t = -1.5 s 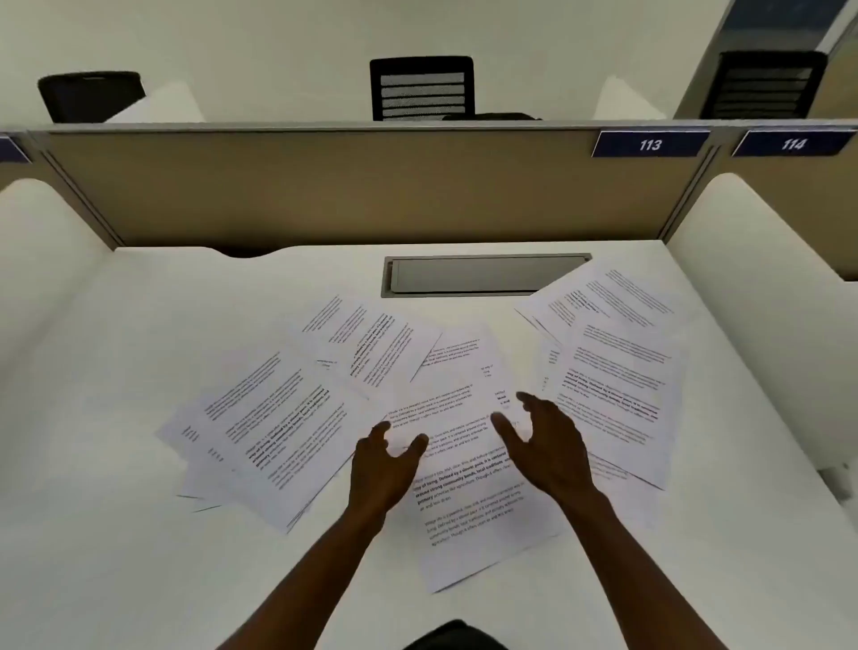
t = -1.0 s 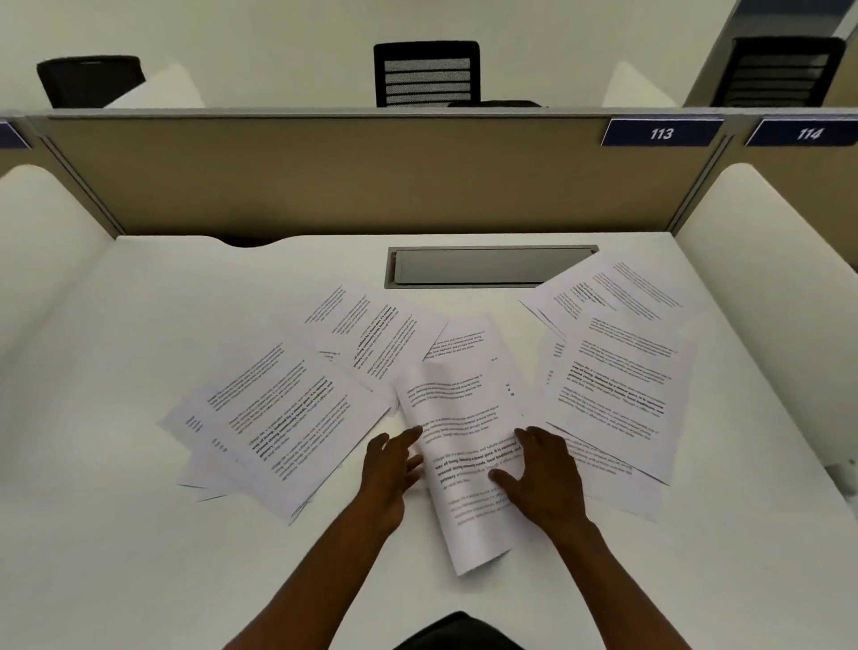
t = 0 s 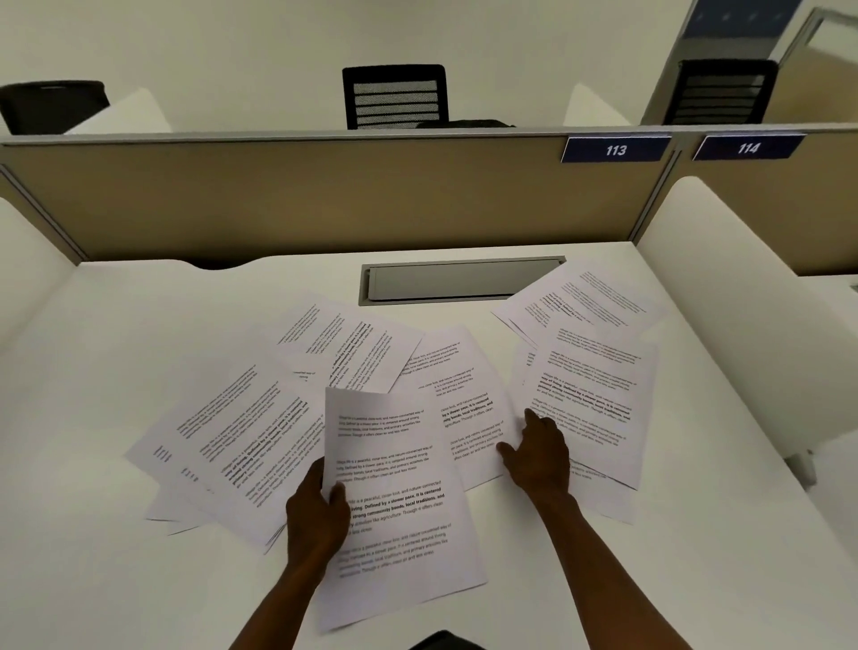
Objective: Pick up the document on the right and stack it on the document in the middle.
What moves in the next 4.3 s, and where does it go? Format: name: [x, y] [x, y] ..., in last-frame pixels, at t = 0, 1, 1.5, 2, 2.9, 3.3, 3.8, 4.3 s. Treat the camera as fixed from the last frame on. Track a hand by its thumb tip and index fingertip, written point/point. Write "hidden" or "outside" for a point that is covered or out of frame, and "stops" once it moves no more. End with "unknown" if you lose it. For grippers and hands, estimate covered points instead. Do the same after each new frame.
stack of printed sheets: [395, 503] [399, 495] [414, 577] [407, 502] [408, 501] [419, 509] [417, 490] [422, 457]
printed paper document: [587, 395] [510, 342] [411, 463] [403, 489] [407, 494] [419, 503] hidden hidden
printed paper document: [459, 399] [459, 399] [459, 399] [459, 399] [477, 383] [476, 393] [393, 486] hidden
left hand: [340, 485]/[329, 457] [340, 474]/[339, 447] [362, 467]/[341, 447] [344, 496]/[324, 448] [342, 504]/[345, 455] [355, 487]/[362, 449] [365, 454]/[344, 441] [397, 466]/[390, 419]
right hand: [498, 443]/[529, 413] [561, 408]/[578, 382] [467, 505]/[473, 472] [490, 454]/[513, 435] [559, 410]/[569, 393] [555, 441]/[573, 416] [472, 522]/[489, 478] [480, 460]/[489, 434]

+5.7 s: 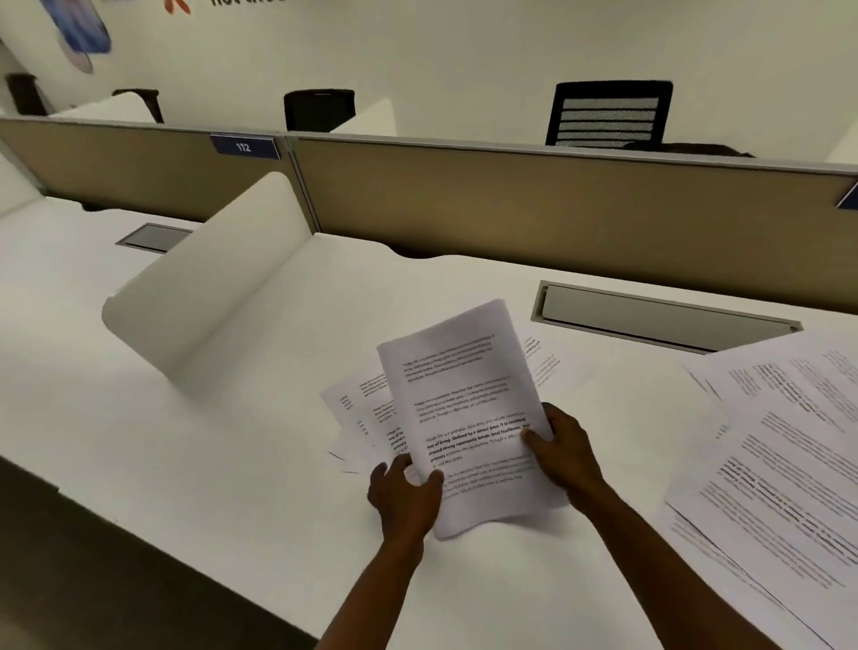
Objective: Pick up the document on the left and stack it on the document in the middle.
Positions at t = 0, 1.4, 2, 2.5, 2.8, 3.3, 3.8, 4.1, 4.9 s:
stack of printed sheets: [466, 422] [442, 413] [487, 454] [468, 466] [465, 458] [450, 431] [438, 430] [438, 427] [369, 458]
printed paper document: [386, 415] [388, 371] hidden hidden hidden hidden hidden hidden hidden
printed paper sheets: [351, 429] [351, 429] [351, 429] [398, 384] [393, 388] [389, 383] [385, 377] [377, 370] hidden
printed paper document: [547, 365] [547, 365] [547, 365] [547, 365] [547, 365] [547, 365] [547, 365] [547, 365] [490, 357]
left hand: [439, 471]/[416, 454] [435, 421]/[404, 390] [453, 445]/[440, 404] [408, 424]/[370, 404] [405, 431]/[351, 396] [413, 433]/[375, 422] [422, 428]/[382, 414] [404, 416]/[385, 411] [337, 462]/[328, 452]
right hand: [525, 431]/[520, 411] [474, 417]/[488, 400] [524, 440]/[530, 429] [512, 463]/[528, 449] [513, 453]/[521, 434] [493, 419]/[501, 398] [461, 432]/[478, 389] [471, 424]/[482, 382] [490, 413]/[515, 372]

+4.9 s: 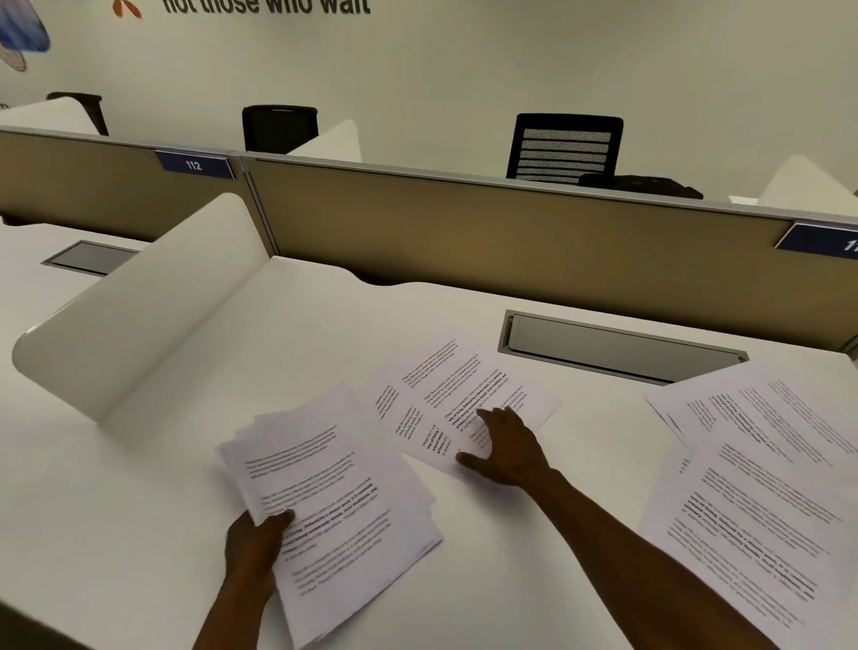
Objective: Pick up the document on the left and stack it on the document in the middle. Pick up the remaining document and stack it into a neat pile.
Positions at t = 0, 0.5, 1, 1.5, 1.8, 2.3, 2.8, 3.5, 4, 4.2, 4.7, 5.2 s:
stack of printed sheets: [328, 509] [315, 505] [370, 502] [396, 495] [414, 490] [437, 482] stops
printed paper document: [459, 399] [456, 407] [421, 414] [403, 483] [414, 492] hidden hidden hidden hidden hidden hidden hidden
printed paper sheets: [744, 536] [744, 536] [744, 536] [744, 536] [744, 536] [744, 536] [771, 575] [757, 600] [737, 601] [726, 606] [690, 566] [668, 548]
printed paper document: [753, 415] [753, 415] [753, 415] [753, 415] [753, 415] [753, 415] [753, 415] [753, 415] [753, 415] [753, 415] [753, 415] [755, 435]
left hand: [292, 517]/[283, 504] [286, 520]/[262, 498] [342, 497]/[284, 454] [371, 477]/[325, 436] [381, 482]/[346, 442] [407, 479]/[351, 433] [555, 521]/[539, 472] [657, 589]/[627, 512] [643, 534]/[601, 481] [648, 532]/[615, 506] [568, 500]/[556, 446] [569, 508]/[533, 446]
right hand: [459, 455]/[483, 408] [479, 456]/[480, 434] [457, 478]/[445, 438] [410, 588]/[412, 507] [449, 490]/[485, 450] [504, 494]/[535, 453] [646, 577]/[695, 557] [676, 630]/[729, 602] outside/[698, 611] [668, 628]/[702, 605] [716, 552]/[741, 532] [726, 484]/[746, 476]

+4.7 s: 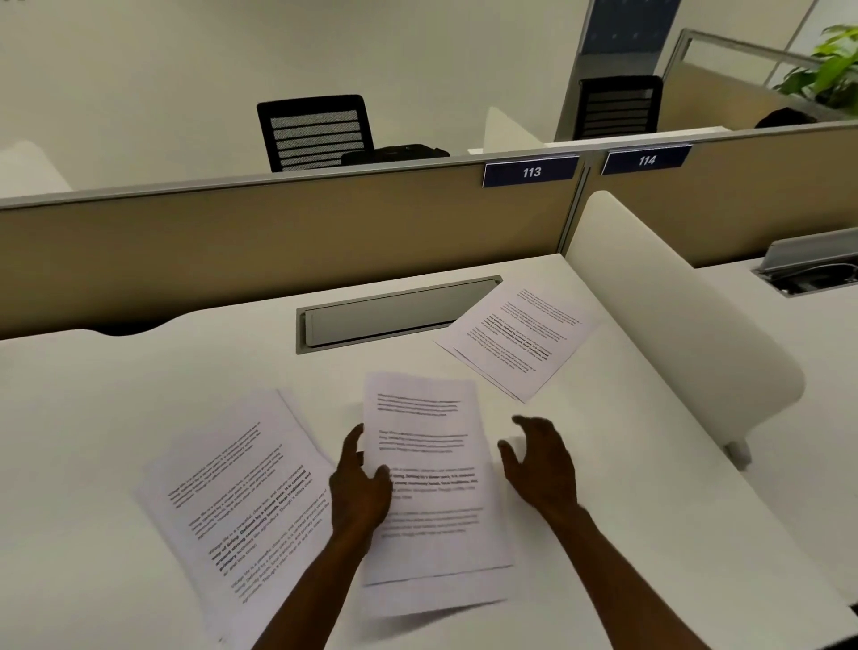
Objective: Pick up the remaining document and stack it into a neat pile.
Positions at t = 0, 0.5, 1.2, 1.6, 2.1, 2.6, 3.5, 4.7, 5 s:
printed paper sheets: [432, 485] [412, 480] [414, 487] [420, 585] [420, 585] [449, 625] hidden hidden hidden
printed paper document: [520, 338] [519, 338] [502, 363] [429, 447] [433, 458] [438, 474] [438, 415] [376, 421] [288, 473]
left hand: [382, 467]/[359, 424] [386, 473]/[340, 434] [387, 459]/[361, 437] [344, 433]/[375, 453] [408, 487]/[393, 462] [400, 485]/[390, 437] [398, 431]/[375, 386] [324, 461]/[303, 434] [240, 512]/[221, 499]
right hand: [502, 445]/[515, 420] [499, 388]/[511, 375] [496, 417]/[493, 407] [450, 549]/[448, 517] [454, 494]/[474, 453] [468, 475]/[506, 433] [508, 392]/[496, 384] [424, 424]/[422, 406] [329, 452]/[325, 426]

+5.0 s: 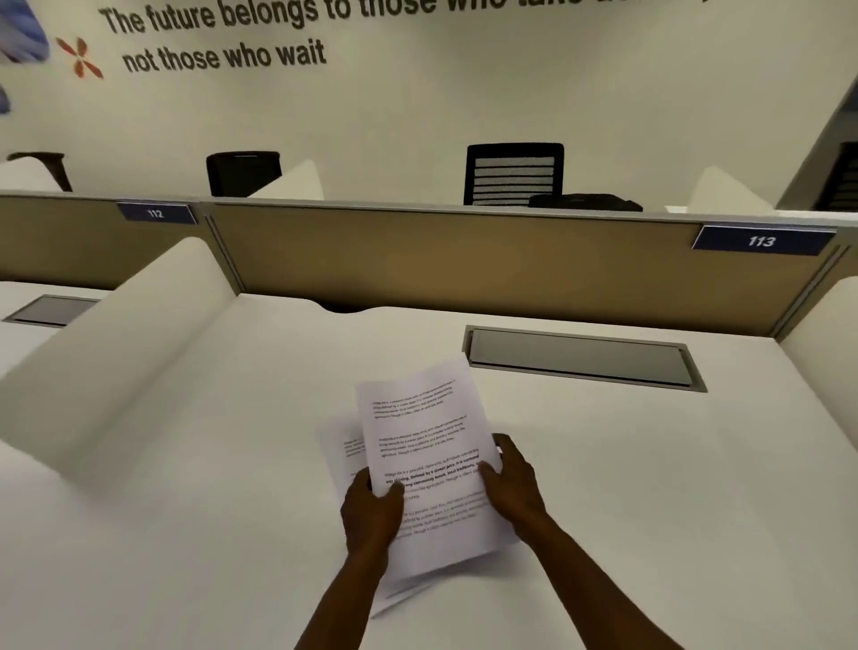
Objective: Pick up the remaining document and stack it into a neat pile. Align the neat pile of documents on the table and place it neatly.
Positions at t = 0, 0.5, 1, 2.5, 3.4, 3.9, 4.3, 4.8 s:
stack of printed sheets: [369, 516] [406, 489] [407, 484] [430, 464] [484, 427] [487, 433] [483, 434] [483, 440]
printed paper document: [432, 466] [406, 481] hidden hidden hidden hidden hidden hidden
left hand: [401, 482]/[388, 465] [382, 484]/[333, 483] [390, 474]/[353, 453] [413, 463]/[400, 421] [449, 458]/[431, 427] [437, 451]/[434, 429] [437, 453]/[423, 422] [443, 386]/[445, 393]
right hand: [483, 461]/[483, 436] [436, 478]/[468, 440] [434, 483]/[466, 443] [474, 439]/[467, 461] [527, 453]/[532, 428] [531, 456]/[537, 432] [535, 461]/[537, 437] [543, 426]/[530, 416]

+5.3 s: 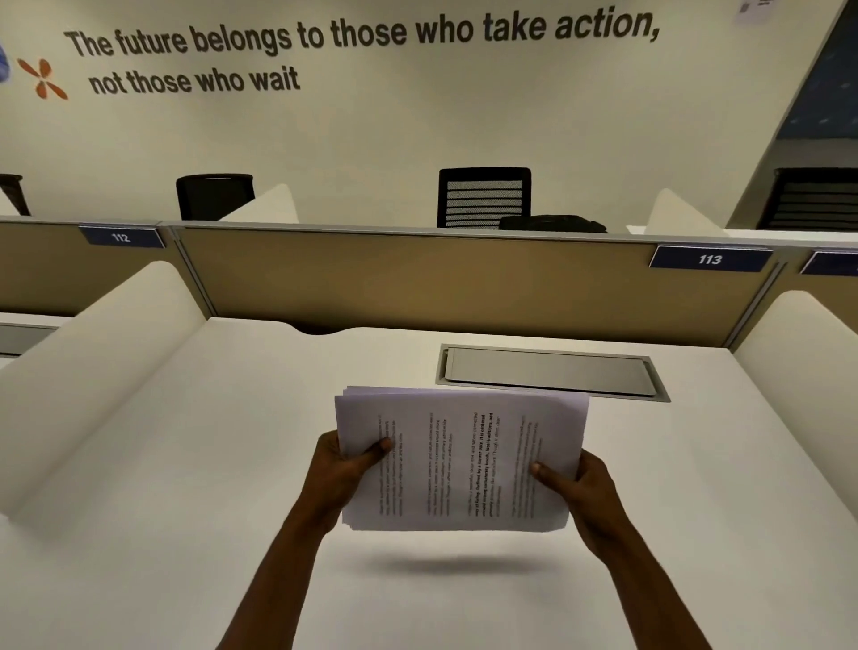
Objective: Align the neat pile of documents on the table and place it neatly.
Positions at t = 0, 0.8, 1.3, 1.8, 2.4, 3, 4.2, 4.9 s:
stack of printed sheets: [460, 458] [461, 474] [467, 468] [458, 444] [461, 455] [456, 445] [430, 472] [360, 431]
left hand: [391, 443]/[388, 437] [387, 472]/[385, 458] [429, 434]/[394, 355] [401, 415]/[410, 418] [411, 462]/[418, 451] [420, 406]/[381, 332] [359, 474]/[361, 466] [316, 479]/[315, 468]
right hand: [530, 470]/[536, 448] [522, 491]/[532, 471] [525, 456]/[520, 443] [534, 426]/[577, 368] [503, 474]/[504, 453] [506, 442]/[498, 436] [499, 484]/[503, 462] [429, 436]/[421, 426]

